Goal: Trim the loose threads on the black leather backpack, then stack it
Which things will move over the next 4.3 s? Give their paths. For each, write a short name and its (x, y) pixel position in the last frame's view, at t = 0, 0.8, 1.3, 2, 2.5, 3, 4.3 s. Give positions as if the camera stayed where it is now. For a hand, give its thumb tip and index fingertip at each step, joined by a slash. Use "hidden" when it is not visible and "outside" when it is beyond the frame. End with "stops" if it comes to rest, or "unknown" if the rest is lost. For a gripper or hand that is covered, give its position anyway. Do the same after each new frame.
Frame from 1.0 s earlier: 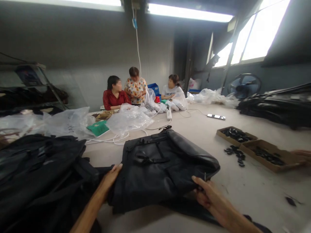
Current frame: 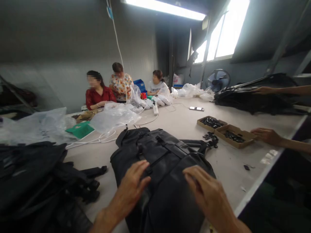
black leather backpack: (163, 178) (162, 199) (162, 175) (164, 206) (165, 204) (165, 194) (167, 172)
left hand: (147, 174)/(147, 162) (134, 209)/(140, 202) (145, 134)/(144, 135) (163, 194)/(168, 192) (164, 190)/(167, 184) (149, 173)/(158, 161) (152, 158)/(156, 154)

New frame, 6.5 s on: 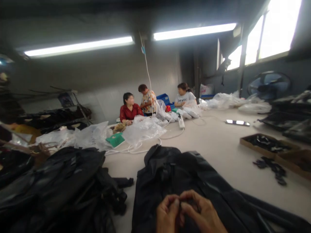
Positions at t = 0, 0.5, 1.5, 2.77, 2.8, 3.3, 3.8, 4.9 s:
black leather backpack: (187, 191) (198, 220) (192, 230) (189, 220) (190, 219) (188, 207) (189, 210) (189, 212)
small black metal clip: hidden (183, 207) (180, 232) (174, 205) (175, 201) (181, 192) (180, 196) (183, 200)
left hand: (177, 197)/(179, 199) (180, 199)/(177, 196) outside/(182, 229) (173, 208)/(172, 203) (174, 205)/(174, 201) (181, 194)/(182, 191) (178, 199)/(182, 192) (178, 201)/(181, 200)

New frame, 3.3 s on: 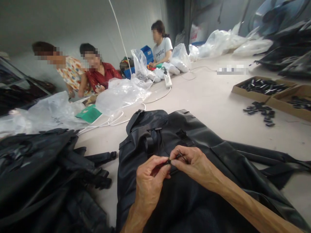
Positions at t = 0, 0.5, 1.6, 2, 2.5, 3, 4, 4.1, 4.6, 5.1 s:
black leather backpack: (177, 176) (178, 178) (179, 178) (180, 179) (182, 182) (183, 183) (181, 176) (181, 178) (175, 177) (173, 177)
small black metal clip: (169, 161) (167, 165) (172, 167) (172, 168) (174, 171) (172, 172) (162, 162) (161, 162) (160, 167) (158, 166)
left hand: (169, 164)/(171, 160) (166, 168)/(170, 161) (167, 169)/(170, 168) (167, 170)/(171, 169) (168, 172)/(174, 171) (168, 175)/(171, 174) (159, 160)/(161, 157) (158, 159)/(161, 157) (160, 163)/(163, 164) (155, 160)/(161, 162)
right hand: (173, 161)/(172, 163) (175, 163)/(174, 167) (177, 168)/(167, 166) (177, 169)/(170, 170) (177, 173)/(172, 172) (179, 173)/(176, 176) (169, 164)/(169, 167) (168, 164)/(167, 165) (168, 168)/(164, 173) (164, 165)/(159, 167)

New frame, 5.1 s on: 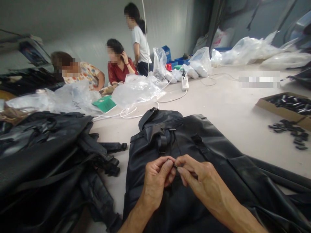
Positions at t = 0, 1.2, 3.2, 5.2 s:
black leather backpack: (190, 181) (188, 178) (175, 169) (161, 174)
left hand: (172, 160)/(177, 163) (176, 162)/(178, 167) (173, 184)/(165, 189) (100, 199)/(111, 159)
right hand: (182, 167)/(176, 169) (181, 169)/(171, 161) (184, 167)/(178, 165) unknown

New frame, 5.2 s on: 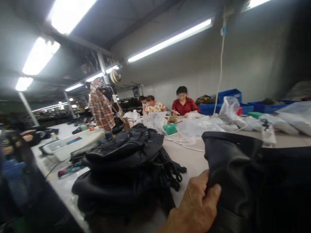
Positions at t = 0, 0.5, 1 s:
black leather backpack: (258, 194) (182, 127) (124, 144)
left hand: (214, 187)/(212, 173) (108, 64)/(110, 61) (123, 141)/(122, 143)

